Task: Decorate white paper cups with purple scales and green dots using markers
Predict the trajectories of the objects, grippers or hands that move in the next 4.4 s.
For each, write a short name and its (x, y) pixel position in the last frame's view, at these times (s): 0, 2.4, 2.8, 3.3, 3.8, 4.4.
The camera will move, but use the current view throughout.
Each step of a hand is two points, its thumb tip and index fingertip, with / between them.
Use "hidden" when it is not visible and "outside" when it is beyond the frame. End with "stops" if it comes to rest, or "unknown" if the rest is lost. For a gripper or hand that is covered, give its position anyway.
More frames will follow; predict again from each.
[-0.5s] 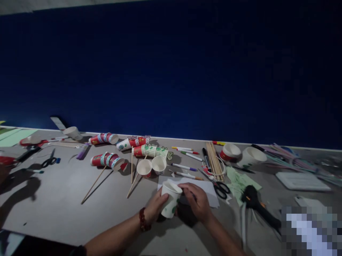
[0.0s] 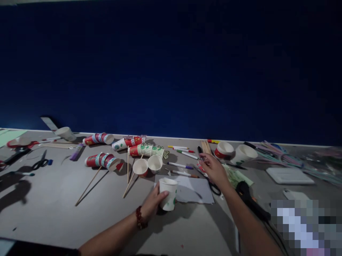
white paper cup with green print: (168, 194) (177, 207) (172, 190) stops
white marker with purple end: (179, 165) hidden (209, 182) (201, 202) (290, 197) (249, 204)
purple marker cap: (190, 167) hidden (189, 180) (178, 206) (180, 165) (180, 160)
left hand: (167, 190)/(170, 181) (181, 232)/(180, 199) (178, 208)/(171, 179) (184, 212)/(179, 208) (181, 167)/(178, 171) (191, 169)/(193, 157)

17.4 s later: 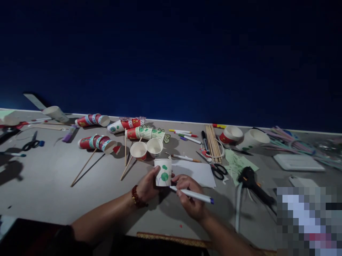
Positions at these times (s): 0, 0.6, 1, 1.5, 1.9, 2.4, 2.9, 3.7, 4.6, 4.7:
white marker with purple end: (192, 194) (189, 193) (190, 190) (191, 187) (190, 188) (195, 191) (190, 192) (188, 191) (190, 186) (190, 187)
right hand: (178, 188)/(178, 192) (176, 188)/(175, 192) (176, 185)/(175, 187) (179, 181)/(178, 185) (177, 184)/(178, 189) (181, 185)/(181, 188) (176, 187)/(176, 190) (175, 185)/(174, 189) (178, 181)/(177, 184) (177, 182)/(177, 185)

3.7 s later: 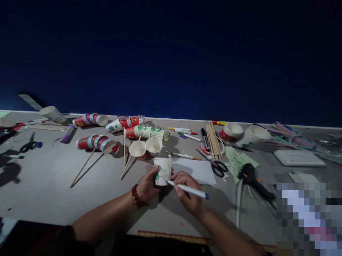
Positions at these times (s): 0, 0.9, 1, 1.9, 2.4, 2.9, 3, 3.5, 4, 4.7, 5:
right hand: (175, 184)/(174, 187) (178, 179)/(177, 183) (178, 180)/(177, 183) (178, 186)/(177, 189) (178, 186)/(177, 189) (179, 185)/(179, 188) (179, 185)/(178, 189) (177, 185)/(178, 189) (178, 181)/(178, 185) stops

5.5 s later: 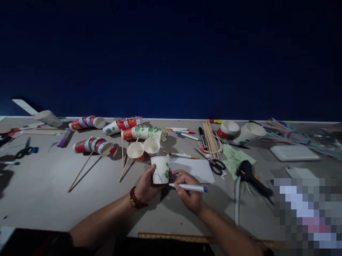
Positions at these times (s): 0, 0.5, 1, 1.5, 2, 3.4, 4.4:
white paper cup with green print: (160, 170) (160, 171) (163, 172) (166, 175) (166, 174) (166, 175) (164, 172)
left hand: (157, 163)/(165, 164) (153, 162)/(169, 168) (158, 165)/(168, 167) (162, 168)/(167, 166) (163, 168)/(168, 166) (163, 169)/(167, 165) (159, 165)/(167, 167)
right hand: (176, 183)/(176, 189) (181, 183)/(181, 188) (182, 180)/(180, 182) (181, 179)/(180, 182) (180, 182)/(179, 184) (177, 180)/(176, 183) (180, 179)/(179, 183)

